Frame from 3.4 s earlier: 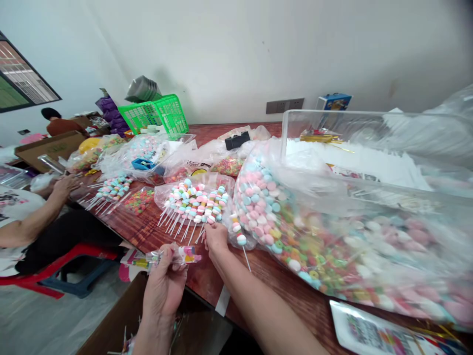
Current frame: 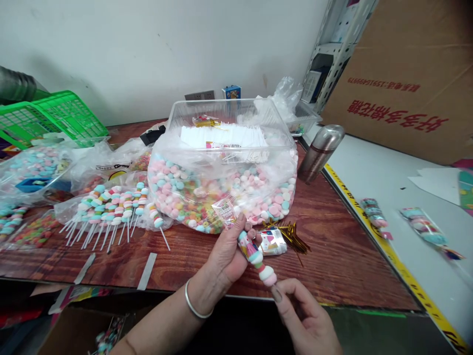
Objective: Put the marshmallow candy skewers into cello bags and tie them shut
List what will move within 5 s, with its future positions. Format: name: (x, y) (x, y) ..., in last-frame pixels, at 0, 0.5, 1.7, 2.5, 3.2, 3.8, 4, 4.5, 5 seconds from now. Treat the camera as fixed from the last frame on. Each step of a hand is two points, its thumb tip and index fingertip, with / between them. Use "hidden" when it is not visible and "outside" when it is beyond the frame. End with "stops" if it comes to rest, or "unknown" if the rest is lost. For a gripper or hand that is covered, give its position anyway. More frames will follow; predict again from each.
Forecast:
marshmallow candy skewer: (257, 260) (250, 244) (246, 238) (251, 233) (253, 228) (241, 227) (231, 222) (272, 262) (285, 244)
printed clear cello bag: (235, 228) (237, 228) (246, 238) (251, 233) (252, 226) (241, 227) (231, 222) (272, 262) (287, 244)
left hand: (247, 214)/(244, 220) (251, 218)/(252, 228) (246, 213)/(246, 216) (268, 234)/(279, 240) (266, 242)/(273, 239) (255, 250)/(256, 263) (244, 239)/(245, 249) (245, 254)/(257, 260) (257, 250)/(267, 247)
right hand: (275, 288)/(274, 303) (270, 277)/(267, 273) (265, 268)/(267, 283) (267, 261)/(260, 256) (270, 260)/(262, 250) (273, 269)/(268, 275) (302, 261)/(303, 262) (312, 261)/(309, 273) (268, 263)/(266, 271)

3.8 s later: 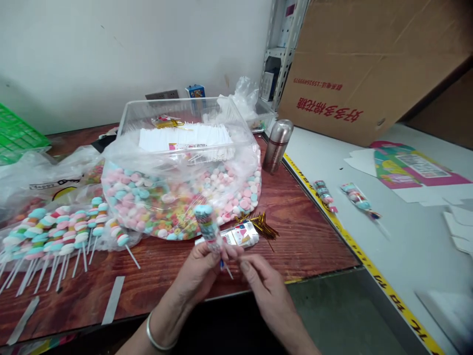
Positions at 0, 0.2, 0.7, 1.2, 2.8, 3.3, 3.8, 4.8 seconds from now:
marshmallow candy skewer: (208, 228) (198, 225) (245, 255) (253, 236) (235, 251) (94, 333) hidden hidden
printed clear cello bag: (208, 228) (198, 225) (245, 255) (255, 236) (235, 251) (94, 333) hidden hidden
gold twist tie: hidden hidden hidden (236, 247) (224, 286) hidden hidden hidden
left hand: (223, 249)/(226, 261) (212, 240)/(216, 249) (219, 254)/(231, 257) (229, 248)/(237, 243) (216, 250)/(250, 256) outside/(105, 350) outside (204, 236)/(206, 236)
right hand: (245, 263)/(241, 269) (272, 248)/(273, 248) (276, 246)/(275, 258) (239, 259)/(238, 266) (235, 282)/(232, 289) (204, 275)/(207, 287) (214, 242)/(219, 241) (233, 241)/(228, 228)

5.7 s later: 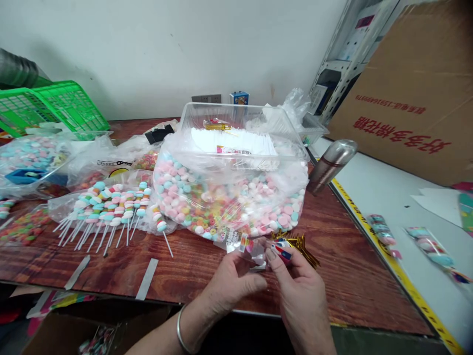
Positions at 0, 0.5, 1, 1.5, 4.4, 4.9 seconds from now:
printed clear cello bag: (256, 248) (244, 249) (242, 251) (163, 241) (237, 240) (236, 243)
left hand: (266, 280)/(264, 247) (233, 235)/(231, 240) (235, 241)/(233, 246) (153, 231)/(156, 238) (242, 223)/(240, 229) (240, 223)/(239, 230)
right hand: (268, 251)/(266, 245) (278, 261)/(267, 272) (259, 261)/(252, 256) (208, 244)/(208, 237) unknown

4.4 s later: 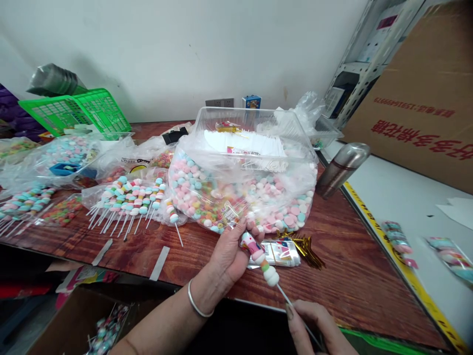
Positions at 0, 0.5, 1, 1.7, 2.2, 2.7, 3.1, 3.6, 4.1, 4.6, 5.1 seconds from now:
printed clear cello bag: (242, 233) (242, 235) (242, 234) (256, 248) (256, 239) (267, 237) (257, 247) (231, 223) (237, 223) (241, 225) (289, 239)
marshmallow candy skewer: (262, 261) (255, 259) (253, 252) (256, 248) (256, 239) (268, 239) (257, 249) (232, 225) (238, 225) (242, 227) (290, 241)
left hand: (248, 216)/(246, 223) (246, 217)/(245, 223) (249, 219)/(248, 226) (258, 228)/(266, 229) (271, 241)/(283, 253) (275, 257)/(285, 248) (266, 267)/(270, 274) (243, 239)/(243, 243) (247, 240)/(247, 244) (252, 243)/(251, 249) (301, 262)/(308, 268)

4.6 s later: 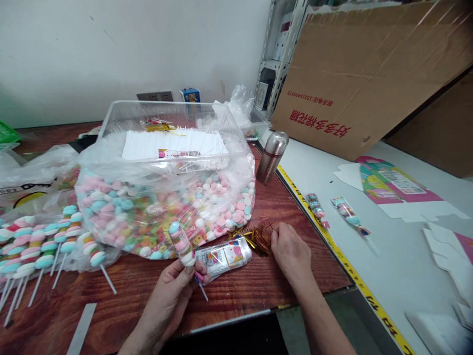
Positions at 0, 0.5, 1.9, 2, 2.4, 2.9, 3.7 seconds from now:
printed clear cello bag: (182, 245) (231, 246) (250, 247) (250, 246) (242, 235) (236, 235) (241, 235)
marshmallow candy skewer: (183, 248) (232, 249) (249, 247) (248, 247) (241, 238) (235, 237) (240, 237)
gold twist tie: hidden (255, 268) (231, 252) stops
left hand: (195, 265)/(196, 270) (243, 270)/(250, 273) (225, 258)/(232, 254) (225, 259)/(232, 251) (235, 253)/(234, 255) (232, 254)/(233, 260) (229, 257)/(241, 257)
right hand: (276, 232)/(274, 236) (263, 273)/(259, 269) (235, 266)/(233, 271) (235, 265)/(234, 271) (233, 259)/(237, 260) (235, 261)/(234, 262) (233, 259)/(231, 262)

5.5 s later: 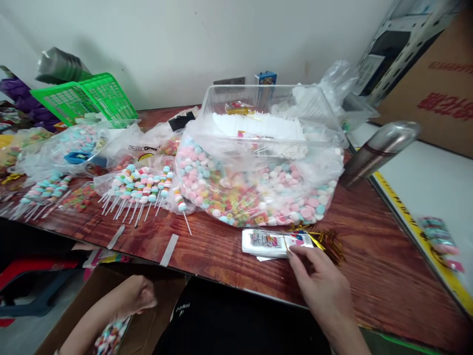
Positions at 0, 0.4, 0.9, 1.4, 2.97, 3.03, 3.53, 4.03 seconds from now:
printed clear cello bag: (275, 241) (270, 240) (269, 240) (277, 240) (252, 234) (254, 234) (251, 233) (212, 228)
right hand: (290, 251)/(288, 249) (275, 241)/(272, 244) (268, 238)/(266, 243) (277, 245)/(274, 236) (273, 240)/(271, 257) (275, 240)/(273, 260) (273, 251)/(270, 241) (248, 228)/(247, 225)

